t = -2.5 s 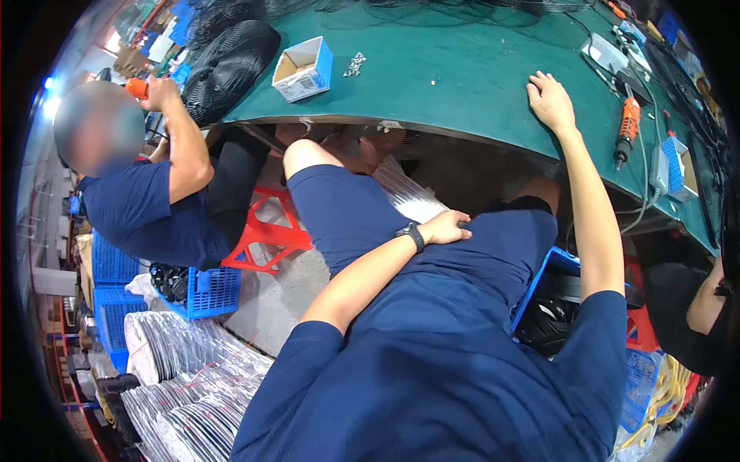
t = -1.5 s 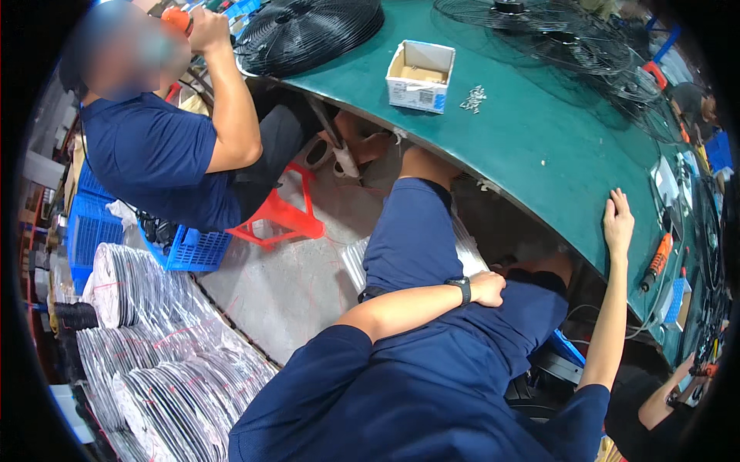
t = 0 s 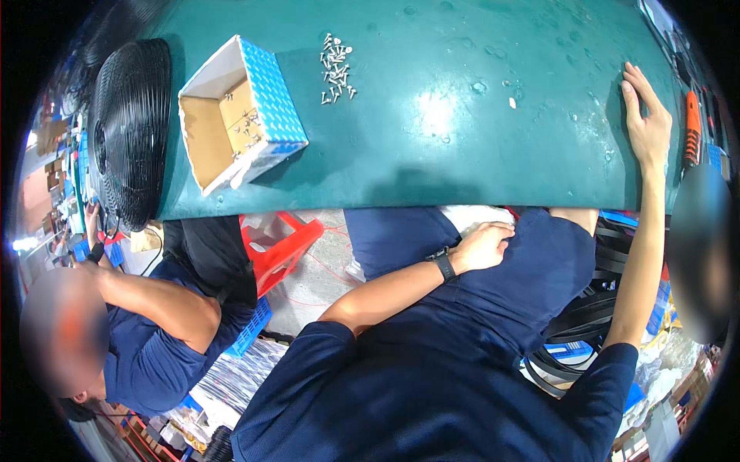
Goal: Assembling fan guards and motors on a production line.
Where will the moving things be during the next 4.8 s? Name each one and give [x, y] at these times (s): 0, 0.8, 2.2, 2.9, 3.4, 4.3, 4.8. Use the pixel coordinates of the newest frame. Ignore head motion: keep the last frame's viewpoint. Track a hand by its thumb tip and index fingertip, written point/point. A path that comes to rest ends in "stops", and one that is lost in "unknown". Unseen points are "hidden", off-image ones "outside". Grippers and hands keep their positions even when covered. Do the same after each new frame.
black plastic fan ring: hidden hidden [585, 381] [571, 369] [571, 382] hidden hidden
left hand: [503, 246]/[512, 235] [465, 189]/[459, 165] [450, 185]/[433, 175] [445, 186]/[441, 169] [452, 189]/[451, 169] [510, 278]/[532, 230] unknown
right hand: [628, 86]/[629, 73] [621, 73]/[617, 69] [568, 317]/[572, 312] [551, 385]/[545, 402] [559, 394]/[553, 398] unknown

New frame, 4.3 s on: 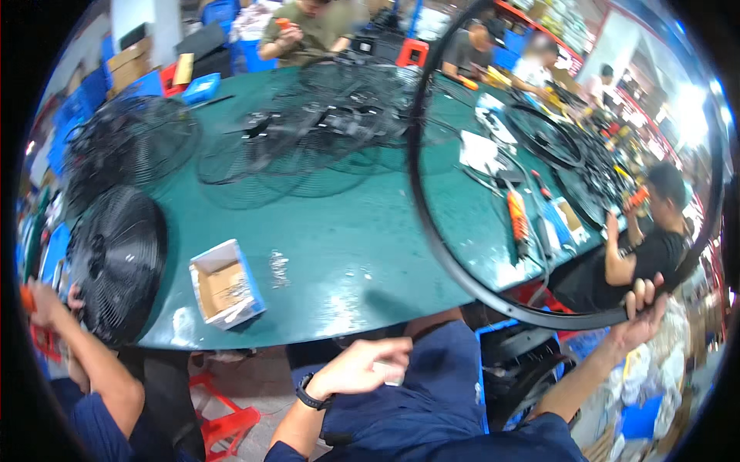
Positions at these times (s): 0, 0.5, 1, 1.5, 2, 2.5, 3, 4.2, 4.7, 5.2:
black plastic fan ring: [567, 156] [319, 76] [377, 126] [397, 109] [374, 133] [371, 143] [372, 149] [363, 241] [373, 190] [387, 157]
left hand: [400, 375]/[405, 345] [230, 240]/[191, 188] [261, 178]/[243, 156] [290, 193]/[268, 165] [254, 185]/[250, 163] [254, 182]/[254, 165] [271, 174]/[265, 157] [248, 180]/[248, 173] [286, 184]/[262, 173] [265, 192]/[251, 179]
right hand: [663, 295]/[658, 274] [500, 159]/[471, 146] [478, 158]/[466, 158] [490, 163]/[474, 156] [497, 164]/[493, 148] [492, 160]/[488, 146] [487, 156]/[482, 143] unknown

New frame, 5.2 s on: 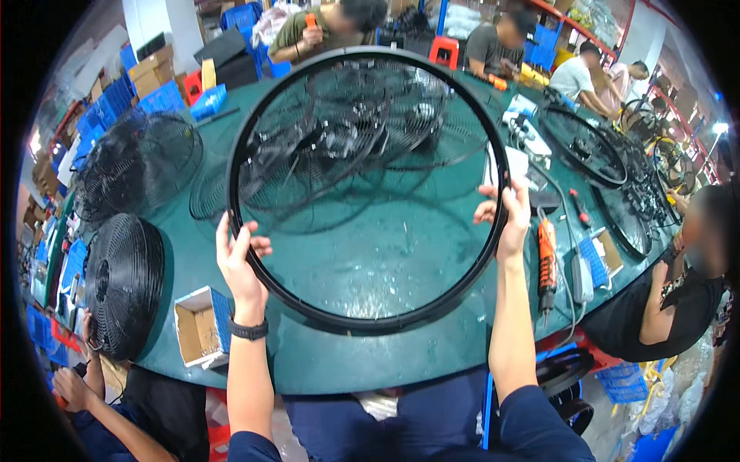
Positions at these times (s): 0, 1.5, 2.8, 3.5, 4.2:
black plastic fan ring: [369, 191] [429, 138] [362, 201] [372, 186] [381, 190]
left hand: [240, 229]/[231, 212] [215, 243]/[215, 195] [208, 226]/[221, 194] [212, 228]/[218, 200] [206, 223]/[214, 197]
right hand: [507, 190]/[503, 176] [560, 214]/[530, 202] [544, 187]/[513, 165] [538, 194]/[521, 177] [541, 191]/[523, 167]

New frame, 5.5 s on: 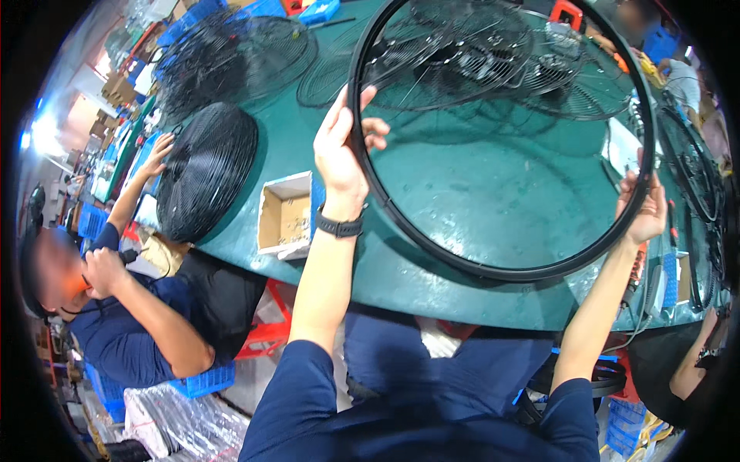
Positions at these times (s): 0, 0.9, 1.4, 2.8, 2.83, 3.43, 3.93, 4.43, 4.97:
black plastic fan ring: [502, 125] [500, 115] [499, 117] [571, 89] [580, 88] [570, 200] [505, 123] [515, 99] [497, 92]
left hand: [335, 110]/[347, 89] [332, 115]/[341, 90] [334, 116]/[346, 92] [393, 140]/[382, 93] [406, 148]/[394, 96] [396, 124]/[420, 89] [361, 130]/[363, 90] [353, 126]/[351, 89] [331, 118]/[332, 93]
right hand: [655, 187]/[642, 161] [648, 184]/[637, 157] [651, 186]/[640, 161] [671, 211]/[682, 195] [674, 217]/[688, 205] [703, 291]/[703, 237] [641, 169]/[630, 141] [632, 177]/[634, 155] [626, 179]/[630, 152]

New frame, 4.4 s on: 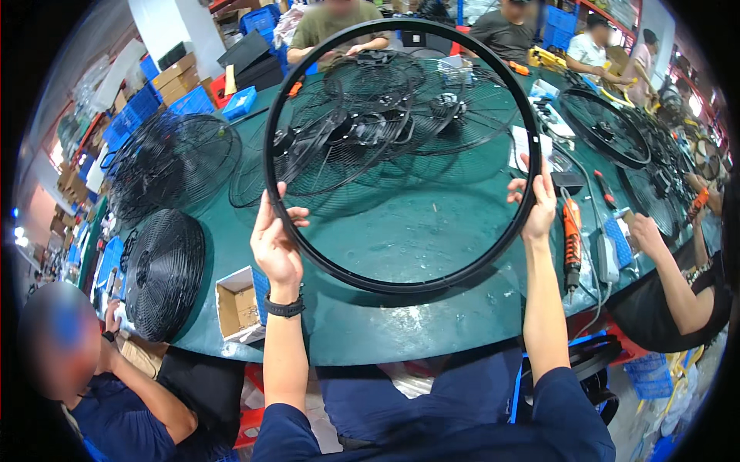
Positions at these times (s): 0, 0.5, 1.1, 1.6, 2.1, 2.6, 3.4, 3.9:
black plastic fan ring: [402, 156] [384, 157] [389, 154] [379, 120] [382, 114] [392, 122] [404, 124] [388, 130]
stack of black wire fan guards with motors: [353, 131] [353, 131] [353, 131] [353, 131] [353, 131] [354, 132] [417, 125] [434, 113]
left hand: [276, 219]/[269, 186] [259, 215]/[256, 193] [257, 216]/[254, 209] [258, 216]/[244, 215] [259, 217]/[264, 218] [265, 215]/[267, 201] [264, 216]/[269, 200] [266, 219]/[273, 206]
right hand: [540, 175]/[538, 153] [532, 181]/[531, 154] [540, 181]/[537, 154] [572, 176]/[540, 155] [399, 168]/[392, 117] [417, 156]/[397, 139] [485, 159]/[482, 142] [496, 141]/[494, 121]

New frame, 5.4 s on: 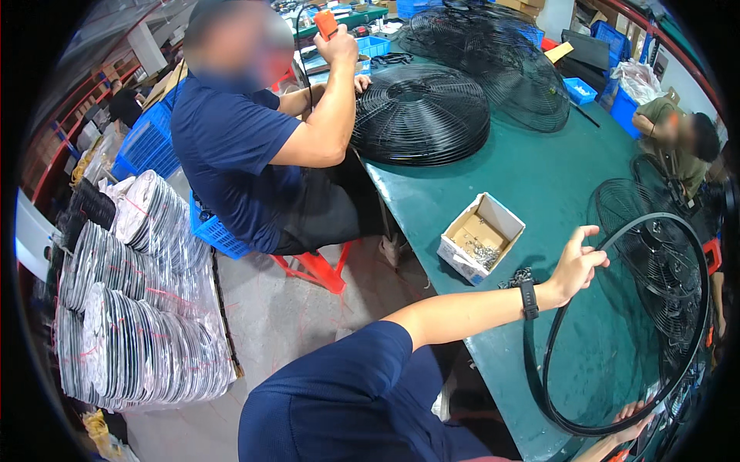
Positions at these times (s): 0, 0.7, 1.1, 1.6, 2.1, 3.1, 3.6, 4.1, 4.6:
black plastic fan ring: [627, 325] [623, 320] [622, 321] [639, 309] [663, 306] [653, 319] [646, 320] [644, 324] [653, 334]
left hand: [601, 252]/[596, 230] [595, 241]/[590, 240] [594, 242]/[591, 239] [594, 242]/[599, 214] [589, 233]/[598, 206] [588, 219]/[599, 211] [587, 214]/[598, 206] [577, 208]/[586, 197] [587, 218]/[597, 206]
right hand: [651, 413]/[652, 393] [652, 407]/[653, 389] [653, 407]/[650, 394] [657, 419]/[666, 403] [654, 431]/[668, 412] unknown

